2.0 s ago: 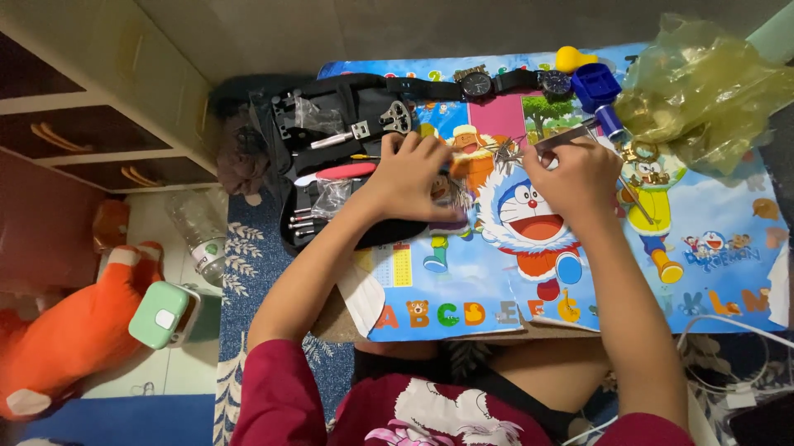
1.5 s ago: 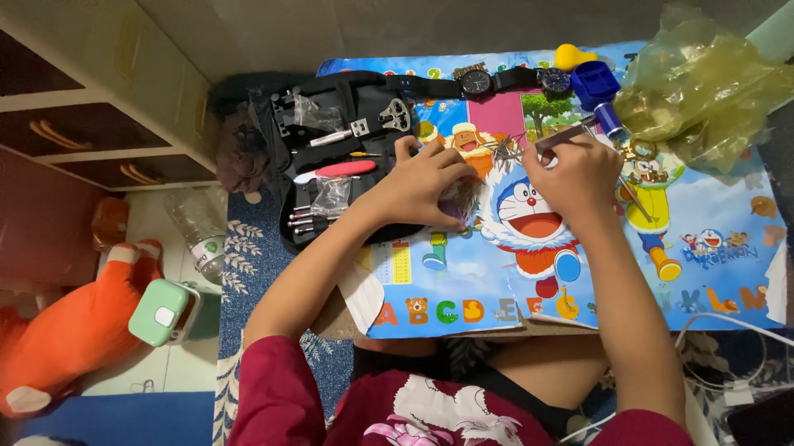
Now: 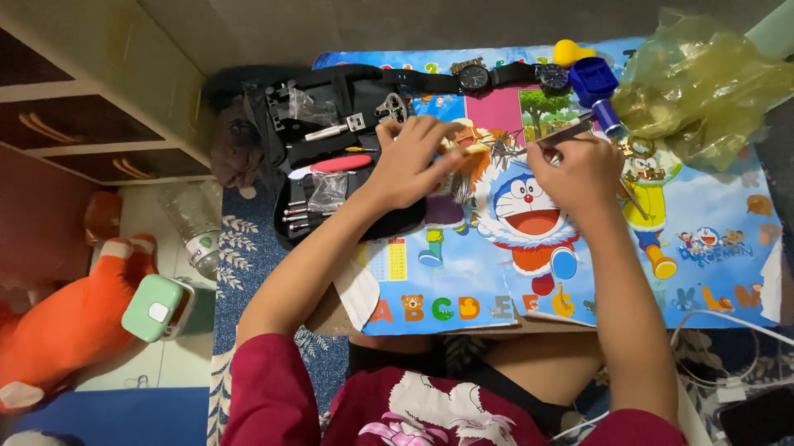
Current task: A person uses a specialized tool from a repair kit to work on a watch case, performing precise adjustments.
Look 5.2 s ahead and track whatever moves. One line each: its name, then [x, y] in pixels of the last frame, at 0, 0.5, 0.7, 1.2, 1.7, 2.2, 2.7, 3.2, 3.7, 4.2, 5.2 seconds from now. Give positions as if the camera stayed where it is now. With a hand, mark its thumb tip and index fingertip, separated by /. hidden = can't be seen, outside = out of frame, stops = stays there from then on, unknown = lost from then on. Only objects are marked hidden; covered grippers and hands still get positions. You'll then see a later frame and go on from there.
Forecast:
metal tweezers: [556, 138] [535, 153] [534, 149] [524, 157] [517, 166] [506, 172] [499, 175] [531, 156] [550, 144] [547, 139] [524, 157]
left hand: [462, 159]/[465, 130] [455, 146]/[458, 134] [455, 144]/[456, 135] [454, 143]/[454, 144] [474, 180]/[466, 142] [455, 201]/[472, 138] [451, 188]/[456, 122] [453, 195]/[462, 129] [456, 201]/[468, 133] [456, 203]/[469, 135] [450, 204]/[474, 141]
right hand: [535, 141]/[550, 165] [520, 157]/[536, 169] [519, 151]/[534, 170] [496, 158]/[504, 177] [499, 174]/[513, 188] [489, 181]/[509, 197] [479, 181]/[499, 200] [504, 158]/[520, 184] [529, 149]/[547, 175] [525, 149]/[544, 177] [499, 157]/[513, 177]

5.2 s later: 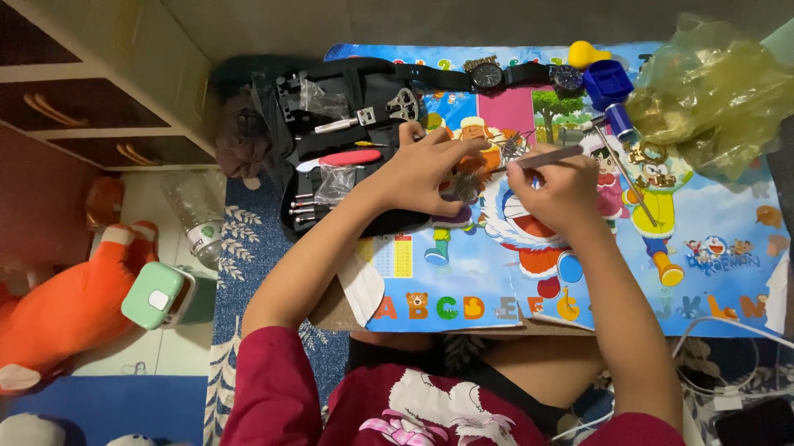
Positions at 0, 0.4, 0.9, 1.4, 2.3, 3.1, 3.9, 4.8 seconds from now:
metal tweezers: [536, 160] [545, 150] [528, 159] [524, 167] [507, 182] [527, 167] [540, 156] [543, 164]
left hand: [459, 204]/[486, 142] [453, 203]/[488, 142] [470, 204]/[480, 138] [456, 182]/[474, 125] [447, 168]/[467, 119] [452, 176]/[472, 128] [465, 195]/[473, 132] [471, 157]/[462, 127]
right hand: [510, 158]/[524, 180] [527, 153]/[542, 177] [506, 159]/[524, 179] [505, 162]/[519, 181] [483, 178]/[503, 197] [509, 161]/[518, 187] [523, 155]/[537, 182] [519, 161]/[528, 184]

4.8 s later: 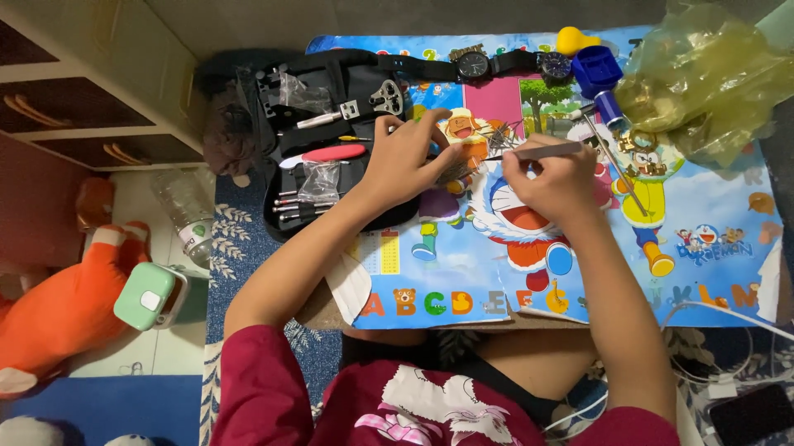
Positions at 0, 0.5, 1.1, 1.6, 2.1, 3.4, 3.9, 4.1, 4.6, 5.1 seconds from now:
left hand: [460, 148]/[450, 116] [460, 146]/[450, 117] [458, 147]/[453, 119] [457, 146]/[452, 119] [467, 174]/[460, 125] [464, 161]/[457, 127] [462, 172]/[463, 128] [450, 169]/[462, 132] [439, 174]/[450, 149] [433, 151]/[449, 141]
right hand: [510, 150]/[520, 173] [514, 144]/[532, 167] [509, 151]/[522, 167] [505, 149]/[515, 172] [516, 142]/[531, 165] [506, 154]/[516, 173] [519, 141]/[532, 163] [522, 138]/[534, 160] [512, 145]/[527, 165] [520, 143]/[530, 161]

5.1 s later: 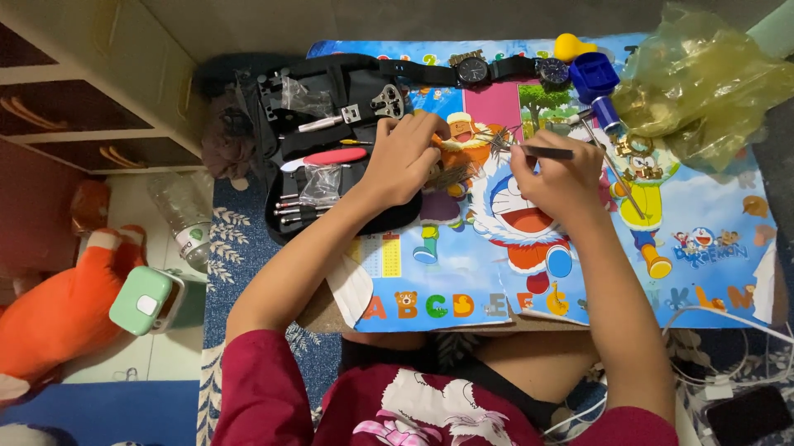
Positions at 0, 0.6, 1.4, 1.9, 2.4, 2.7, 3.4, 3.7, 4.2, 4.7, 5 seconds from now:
metal tweezers: [538, 151] [521, 167] [477, 262] [481, 280] [482, 279] [481, 272] [500, 239] [483, 250] [524, 174] [543, 150] [538, 150]
left hand: [432, 153]/[448, 143] [434, 152]/[448, 144] [435, 155]/[445, 130] [435, 158]/[445, 128] [433, 166]/[449, 132] [432, 166]/[448, 132] [435, 166]/[454, 129] [436, 165]/[454, 120] [452, 145]/[461, 138] [454, 140]/[452, 145] [455, 140]/[451, 143]
right hand: [517, 145]/[528, 163] [492, 158]/[507, 180] [473, 285]/[472, 289] [477, 296]/[468, 294] [475, 293]/[474, 289] [476, 282]/[484, 277] [490, 247]/[507, 248] [480, 258]/[497, 254] [498, 163]/[509, 181] [527, 152]/[536, 169] [518, 156]/[532, 170]

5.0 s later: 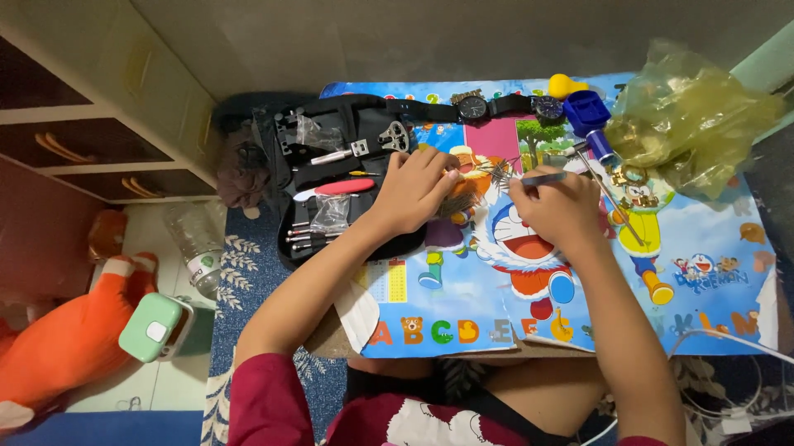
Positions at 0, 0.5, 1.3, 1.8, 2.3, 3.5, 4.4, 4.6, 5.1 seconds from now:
metal tweezers: [536, 181] [532, 187] [536, 205] [549, 190] [541, 190] [515, 224] [519, 201] [511, 194] [542, 207]
left hand: [459, 171]/[454, 174] [457, 171]/[461, 155] [459, 173]/[462, 157] [462, 174]/[463, 158] [462, 175]/[463, 163] [461, 175]/[461, 158] [474, 181]/[474, 168] [471, 183]/[470, 168] [462, 181]/[458, 168]
right hand: [517, 186]/[531, 199] [515, 186]/[530, 204] [508, 193]/[517, 220] [529, 185]/[538, 207] [522, 184]/[528, 199] [485, 205]/[507, 223] [522, 189]/[538, 210] [523, 186]/[539, 208] [510, 196]/[518, 215]

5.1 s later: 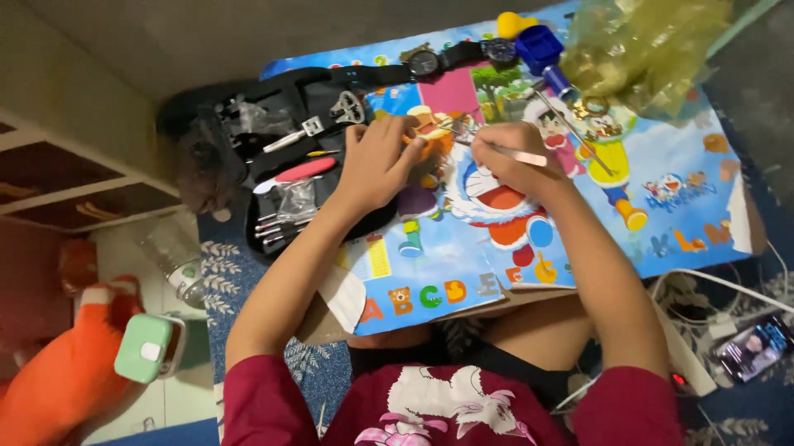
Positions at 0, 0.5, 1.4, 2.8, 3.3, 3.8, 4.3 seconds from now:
metal tweezers: [509, 152] [505, 155] [503, 141] [453, 139] [445, 175] [435, 179] [509, 84]
right hand: [475, 147]/[487, 166] [477, 145]/[490, 168] [516, 123]/[496, 106] [470, 138]/[465, 131] [441, 159]/[443, 158] [435, 162]/[432, 170] [501, 98]/[483, 101]

